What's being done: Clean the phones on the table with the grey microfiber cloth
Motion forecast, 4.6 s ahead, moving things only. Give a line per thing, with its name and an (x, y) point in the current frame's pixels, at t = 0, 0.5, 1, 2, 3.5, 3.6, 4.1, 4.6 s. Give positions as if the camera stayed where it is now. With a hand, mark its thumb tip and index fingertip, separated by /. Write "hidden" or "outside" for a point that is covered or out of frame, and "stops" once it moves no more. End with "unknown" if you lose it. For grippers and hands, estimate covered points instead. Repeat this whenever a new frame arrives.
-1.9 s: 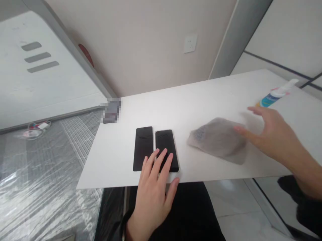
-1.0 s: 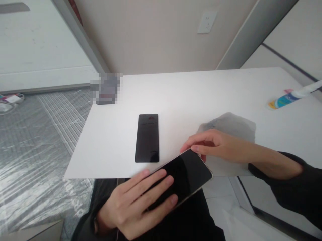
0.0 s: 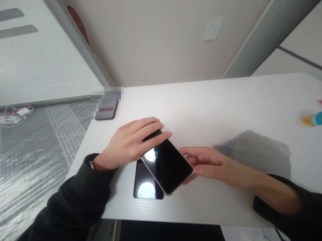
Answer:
lilac smartphone: (163, 159) (165, 159) (167, 164) (171, 141) (175, 154) (173, 150) (117, 106) (139, 118)
clear phone case: (163, 160) (164, 160) (166, 165) (171, 143) (179, 155) (182, 151) (189, 141) (184, 165)
left hand: (154, 139)/(168, 135) (156, 140)/(168, 134) (156, 141)/(172, 136) (153, 136)/(166, 118) (175, 162)/(177, 121) (170, 157)/(175, 122) (108, 104)/(138, 101) (129, 105)/(157, 108)
right hand: (189, 174)/(164, 161) (190, 180)/(171, 168) (189, 185)/(173, 172) (187, 158)/(175, 137) (197, 167)/(189, 143) (197, 165)/(190, 143) (213, 130)/(208, 118) (199, 128)/(194, 122)

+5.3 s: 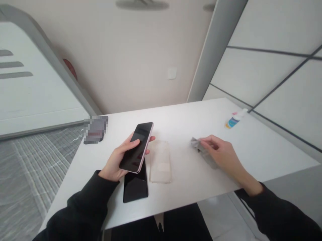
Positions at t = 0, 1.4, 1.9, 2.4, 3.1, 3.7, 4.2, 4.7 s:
lilac smartphone: (137, 147) hidden (146, 149) (143, 144) (146, 151) (145, 153) (142, 148) (146, 157)
grey microfiber cloth: (204, 149) (136, 155) (136, 133) (136, 153) (138, 170) (145, 155) (147, 141) (149, 151)
right hand: (201, 142)/(202, 145) (142, 157)/(135, 150) (132, 151)/(135, 133) (141, 161)/(136, 148) (146, 187)/(138, 159) (146, 187)/(139, 158) (149, 166)/(144, 142) (145, 186)/(138, 152)

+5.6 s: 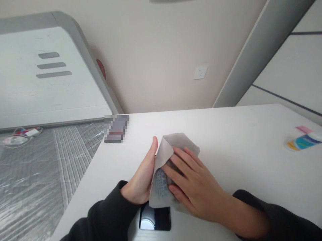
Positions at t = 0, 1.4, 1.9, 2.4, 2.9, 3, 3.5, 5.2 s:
lilac smartphone: hidden (165, 166) (169, 170) (169, 171) (168, 171) (167, 166) (169, 171) (179, 177)
grey microfiber cloth: (172, 167) (167, 176) (168, 184) (174, 168) (175, 169) (165, 199) (171, 175) (221, 178)
left hand: (156, 142)/(186, 153) (149, 140)/(181, 147) (151, 140)/(181, 149) (152, 140)/(184, 149) (149, 139)/(182, 145) (149, 139)/(181, 147) (154, 140)/(184, 152) (182, 170)/(193, 163)
right hand: (167, 187)/(157, 169) (167, 213)/(150, 174) outside/(152, 182) (174, 218)/(160, 162) (170, 226)/(157, 170) outside/(151, 191) (170, 225)/(156, 168) (214, 171)/(205, 165)

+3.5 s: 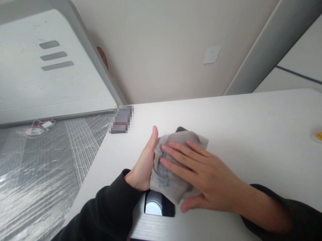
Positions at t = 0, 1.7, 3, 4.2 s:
lilac smartphone: (174, 161) (185, 167) (186, 150) (187, 159)
grey microfiber cloth: (176, 165) (234, 170) (185, 144) (186, 154)
left hand: (158, 130)/(191, 142) (188, 160)/(201, 153) (168, 128)/(190, 133) (171, 129)/(193, 137)
right hand: (175, 212)/(161, 157) (226, 162)/(215, 155) (185, 165)/(177, 133) (190, 162)/(183, 141)

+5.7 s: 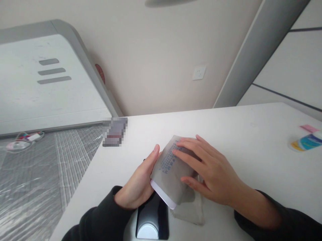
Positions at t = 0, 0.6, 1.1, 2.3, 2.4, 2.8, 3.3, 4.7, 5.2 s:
lilac smartphone: (175, 173) (172, 172) (172, 170) hidden hidden hidden hidden (174, 169) (172, 167)
grey microfiber cloth: (175, 169) (173, 172) (171, 173) (183, 167) (182, 167) (181, 172) (175, 166) (170, 185) (171, 180)
left hand: (162, 143)/(181, 150) (160, 143)/(178, 147) (160, 142)/(177, 147) (179, 163)/(182, 160) (179, 166)/(181, 159) (182, 165)/(185, 159) (176, 157)/(179, 153) (163, 145)/(181, 153) (159, 141)/(180, 146)
right hand: (179, 179)/(172, 154) (172, 192)/(163, 158) (171, 197)/(162, 162) (193, 142)/(191, 153) (191, 144)/(191, 153) (190, 145)/(194, 155) (189, 166)/(184, 159) (172, 192)/(156, 173) (174, 188)/(160, 167)

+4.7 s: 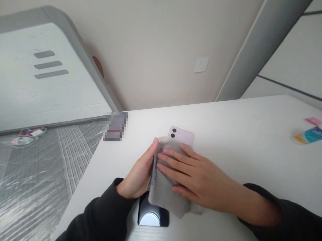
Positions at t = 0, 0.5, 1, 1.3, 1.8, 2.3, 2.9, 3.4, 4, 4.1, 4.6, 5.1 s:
grey microfiber cloth: (170, 176) (171, 172) (172, 166) (174, 169) (171, 172) (170, 165) (177, 161) (173, 176) (170, 165) (176, 151) (171, 163) (164, 179)
left hand: (163, 138)/(181, 146) (159, 134)/(180, 139) (158, 133)/(185, 141) (156, 133)/(182, 143) (157, 133)/(183, 140) (153, 132)/(179, 137) (157, 134)/(184, 140) (155, 134)/(181, 141) (152, 133)/(180, 139) (151, 133)/(179, 135) (152, 131)/(180, 137) (152, 133)/(181, 140)
right hand: (172, 183)/(157, 165) (174, 179)/(160, 160) (177, 174)/(162, 156) (177, 175)/(161, 159) (174, 180)/(159, 163) (177, 169)/(166, 150) (178, 167)/(166, 150) (171, 190)/(158, 175) (177, 172)/(164, 153) (182, 160)/(171, 140) (175, 180)/(164, 156) (174, 202)/(161, 167)

